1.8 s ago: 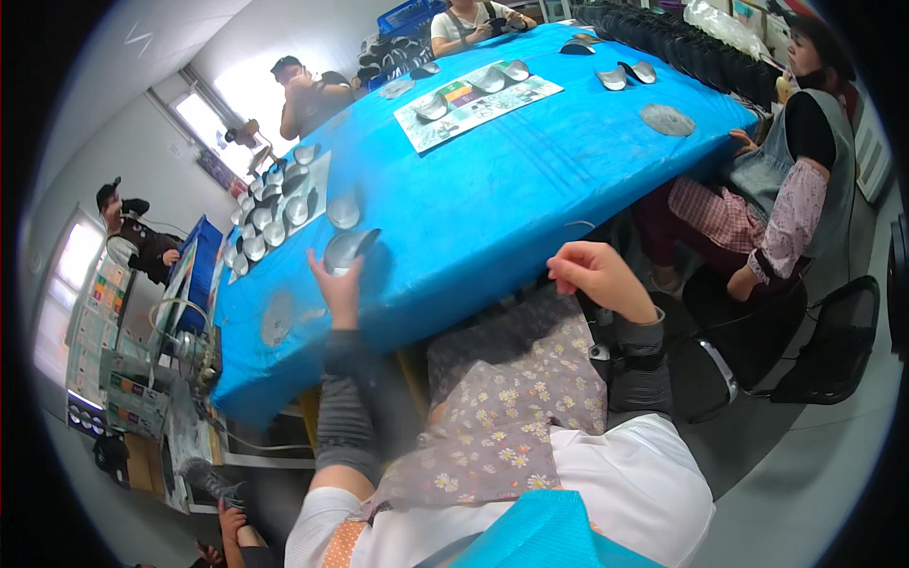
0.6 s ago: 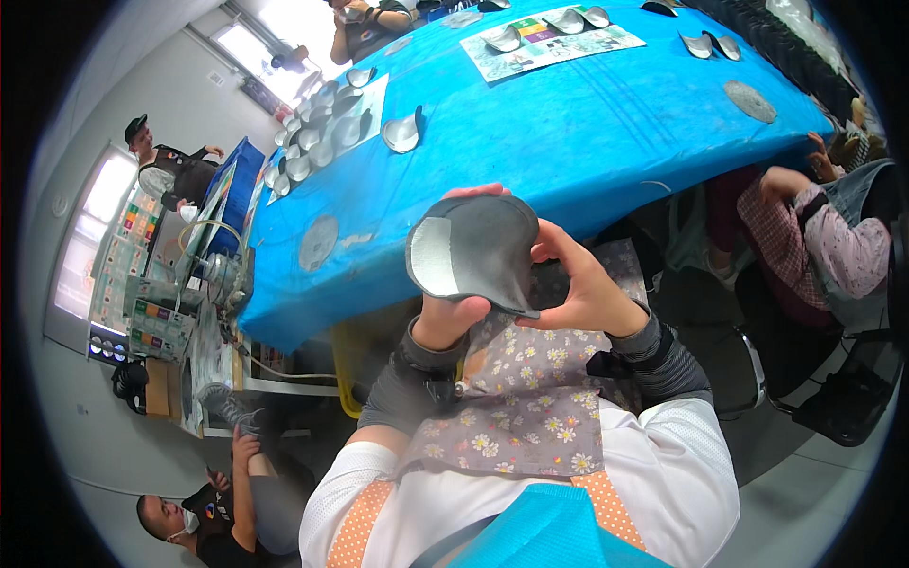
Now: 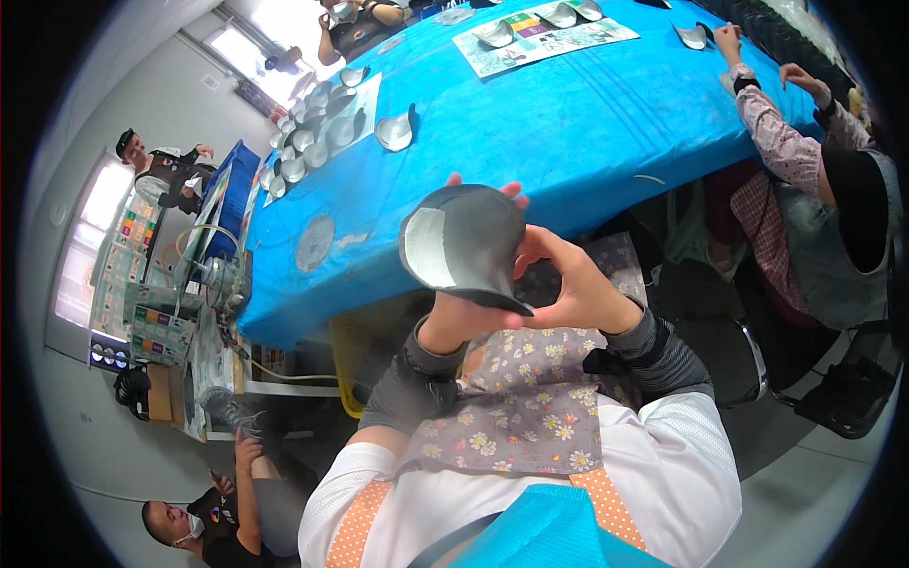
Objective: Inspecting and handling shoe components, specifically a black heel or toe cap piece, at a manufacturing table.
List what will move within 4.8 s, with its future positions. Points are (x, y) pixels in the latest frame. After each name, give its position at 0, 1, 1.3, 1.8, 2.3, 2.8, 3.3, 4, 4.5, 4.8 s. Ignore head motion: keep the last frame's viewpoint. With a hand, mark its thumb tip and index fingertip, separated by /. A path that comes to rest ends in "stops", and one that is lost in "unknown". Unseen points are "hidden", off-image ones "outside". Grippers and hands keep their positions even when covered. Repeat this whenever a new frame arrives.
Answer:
curved black heel piece with shiny gray inside: (464, 244) (465, 243) (467, 245) (465, 249) (493, 223) (506, 210) (422, 190) stops
gray and black oval fabric lining: (314, 243) (314, 243) (314, 243) (314, 243) (314, 243) (314, 243) (314, 243) (333, 238) (438, 267) (440, 276)
left hand: (512, 315)/(464, 175) (502, 302)/(460, 165) (465, 293)/(417, 154) (504, 311)/(439, 163) (476, 254)/(422, 171) (516, 258)/(471, 188) (356, 208)/(332, 204) (329, 243)/(319, 226) (404, 261)/(382, 230) (414, 273)/(388, 239)
right hand: (515, 319)/(508, 231) (507, 320)/(505, 229) (515, 318)/(513, 222) (514, 318)/(514, 223) (526, 276)/(539, 188) (553, 215)/(556, 180) (553, 223)/(545, 203) (495, 231)/(490, 209) (494, 260)/(487, 228) (483, 268)/(480, 252)

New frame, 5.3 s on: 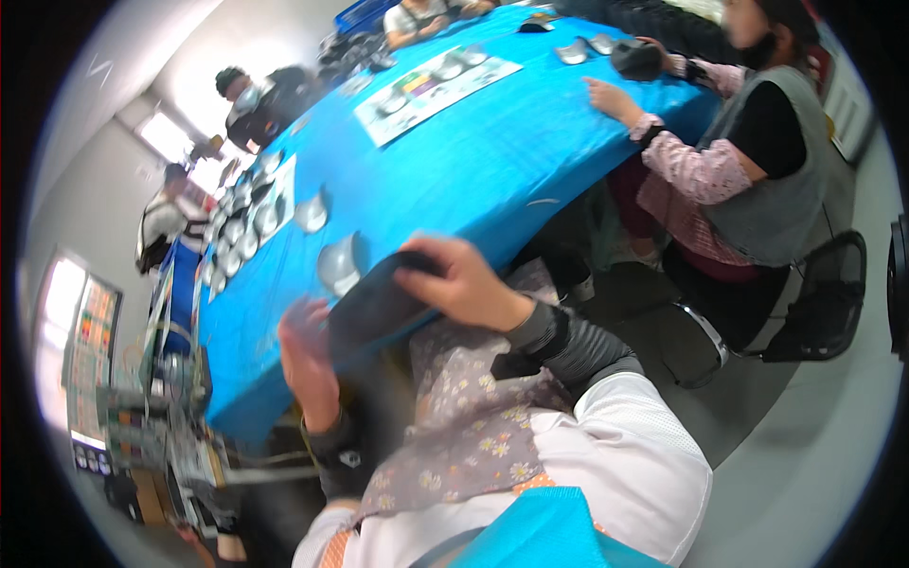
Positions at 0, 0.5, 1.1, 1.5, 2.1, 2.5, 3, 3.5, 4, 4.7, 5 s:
gray and black oval fabric lining: (378, 302) (388, 290) (376, 293) (373, 294) (382, 292) (381, 294) (460, 180) (454, 187) (410, 231) (398, 198) (399, 184)
left hand: (289, 328)/(301, 295) (352, 326)/(351, 291) (388, 309)/(366, 275) (389, 308)/(353, 273) (383, 306)/(347, 264) (376, 304)/(340, 264) (379, 271)/(378, 244) (421, 266)/(396, 235) (402, 266)/(382, 242) (388, 219)/(380, 206) (374, 222)/(372, 211)
right hand: (403, 277)/(397, 263) (411, 253)/(405, 245) (395, 301)/(395, 259) (400, 302)/(402, 291) (402, 301)/(412, 295) (401, 296)/(407, 292) (481, 194)/(479, 186) (478, 193)/(473, 194) (426, 231)/(425, 230) (413, 188)/(417, 196) (414, 171)/(425, 164)

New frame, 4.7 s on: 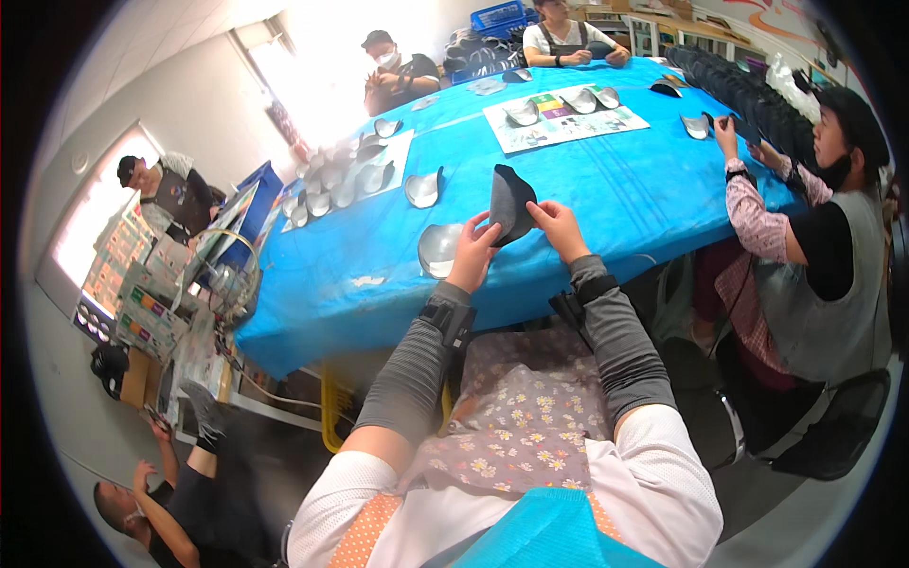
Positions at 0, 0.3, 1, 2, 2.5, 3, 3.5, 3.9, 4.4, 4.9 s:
gray and black oval fabric lining: (510, 204) (513, 192) (544, 165) (495, 216) (503, 224) stops
left hand: (498, 220)/(492, 206) (484, 218)/(483, 208) (507, 244)/(503, 229) (507, 250)/(497, 221) (509, 242)/(506, 230) (502, 232)/(497, 217) (499, 234)/(495, 218) (500, 244)/(500, 229) (501, 246)/(503, 234) (498, 248)/(502, 240)
right hand: (528, 201)/(528, 209) (533, 186)/(542, 183) (535, 191)/(530, 187) (561, 180)/(552, 180) (558, 187)/(553, 191) (553, 188)/(549, 196) (550, 190)/(547, 199) (568, 189)/(560, 192) (557, 192)/(548, 197) (527, 222)/(531, 203)

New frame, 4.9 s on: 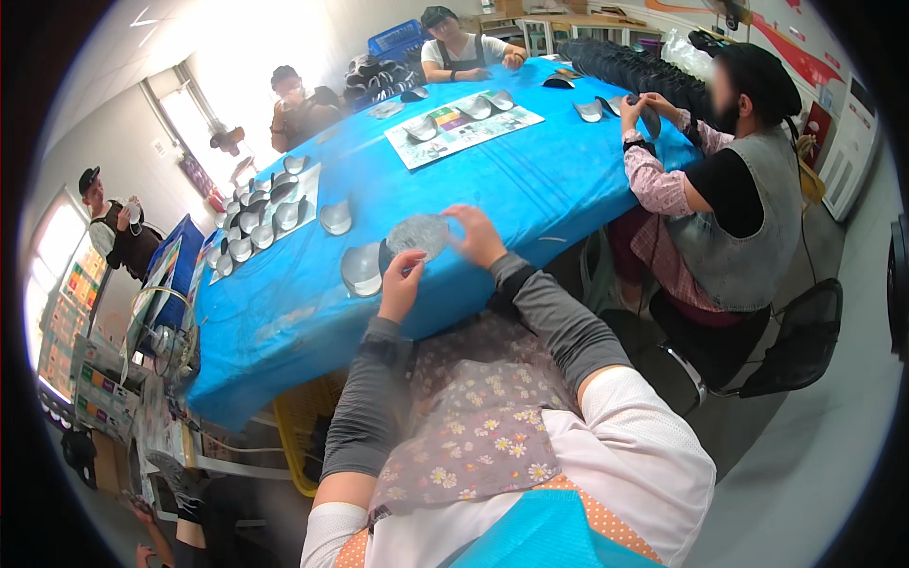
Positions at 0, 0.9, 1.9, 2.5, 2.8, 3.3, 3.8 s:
gray and black oval fabric lining: (419, 237) (442, 255) (411, 293) (407, 297) (424, 276) (484, 221) (458, 232)
left hand: (421, 260)/(424, 251) (388, 266)/(394, 253) (384, 281)/(384, 267) (390, 288)/(379, 270) (376, 286)/(376, 254) (438, 292)/(422, 267) (404, 285)/(405, 277)
right hand: (445, 230)/(445, 212) (459, 238)/(471, 228) (428, 305)/(427, 266) (429, 304)/(434, 292) (444, 278)/(444, 272) (507, 231)/(495, 225) (483, 240)/(476, 229)

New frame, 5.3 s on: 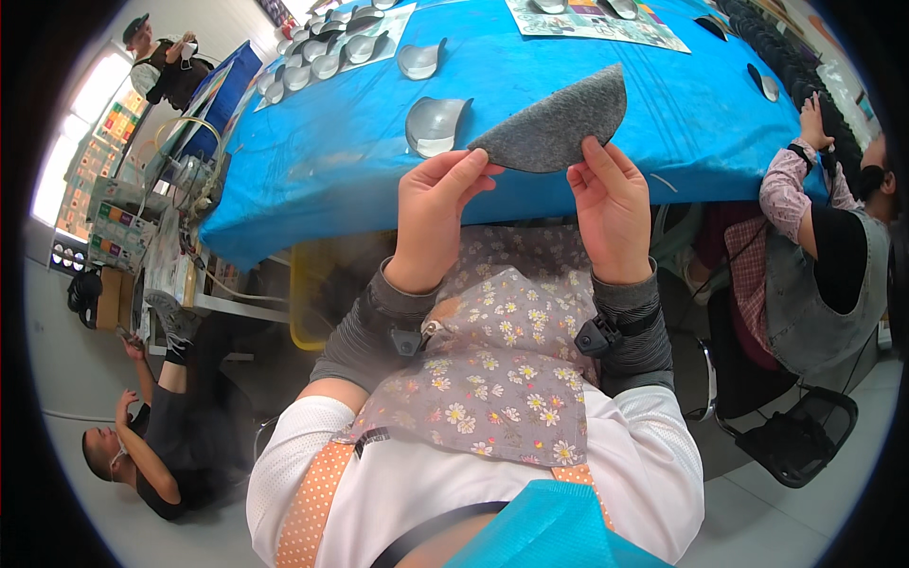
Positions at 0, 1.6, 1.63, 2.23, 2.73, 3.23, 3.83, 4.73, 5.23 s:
curved black heel piece with shiny gray inside: (435, 126) (435, 126) (435, 126) (465, 111) (545, 162) (580, 195) (584, 191) (569, 174) (577, 176)
gray and black oval fabric lining: (557, 125) (589, 115) (592, 115) (606, 119) (614, 149) (631, 189) (627, 180) (615, 138) (622, 158)
left hand: (473, 154)/(485, 150) (377, 97)/(393, 101) (380, 94)/(399, 102) (438, 83)/(472, 100) (530, 220)/(504, 79) (538, 258)/(577, 143) (541, 257)/(579, 138) (536, 236)/(551, 107) (545, 238)/(565, 115)
right hand: (597, 144)/(592, 138) (605, 142)/(608, 137) (607, 142)/(609, 137) (618, 148)/(621, 144) (609, 178)/(608, 161) (596, 188)/(593, 175) (595, 181)/(594, 168) (600, 165)/(604, 165) (599, 172)/(598, 159)

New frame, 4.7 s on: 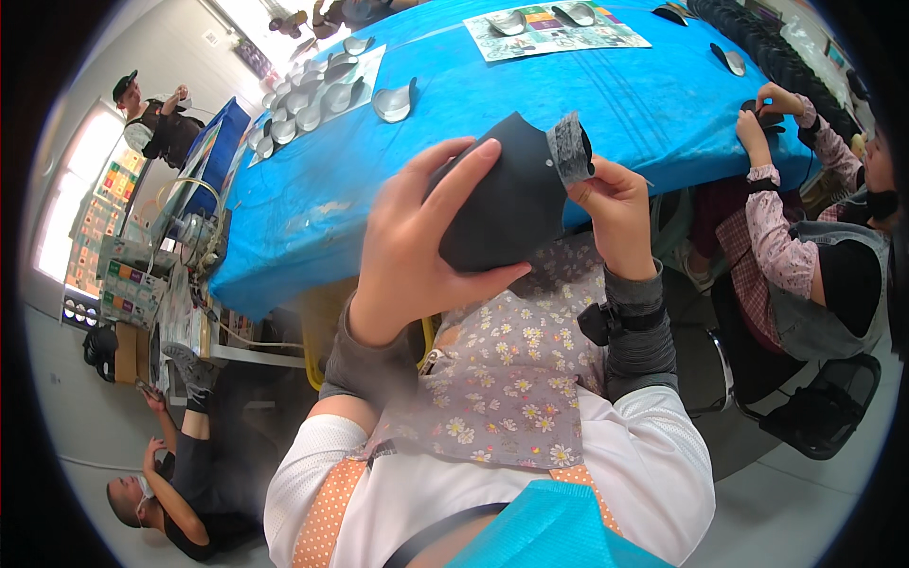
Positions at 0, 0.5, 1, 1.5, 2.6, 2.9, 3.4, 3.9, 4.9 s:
curved black heel piece with shiny gray inside: (503, 199) (515, 199) (519, 203) hidden (515, 199) (486, 170) (462, 138) (457, 143) (569, 111)
gray and black oval fabric lining: (571, 151) (579, 169) (579, 170) (579, 171) (567, 172) (509, 155) (469, 173) (455, 172) (532, 158)
left hand: (506, 257)/(489, 140) (516, 257)/(506, 143) (517, 260)/(513, 150) unknown
right hand: (561, 179)/(566, 178) (559, 186)/(556, 175) (558, 188)/(555, 176) (555, 190)/(552, 179) (546, 196)/(545, 181) (517, 175)/(515, 168) (488, 159)/(488, 154) (481, 167)/(484, 162) (585, 125)/(565, 110)

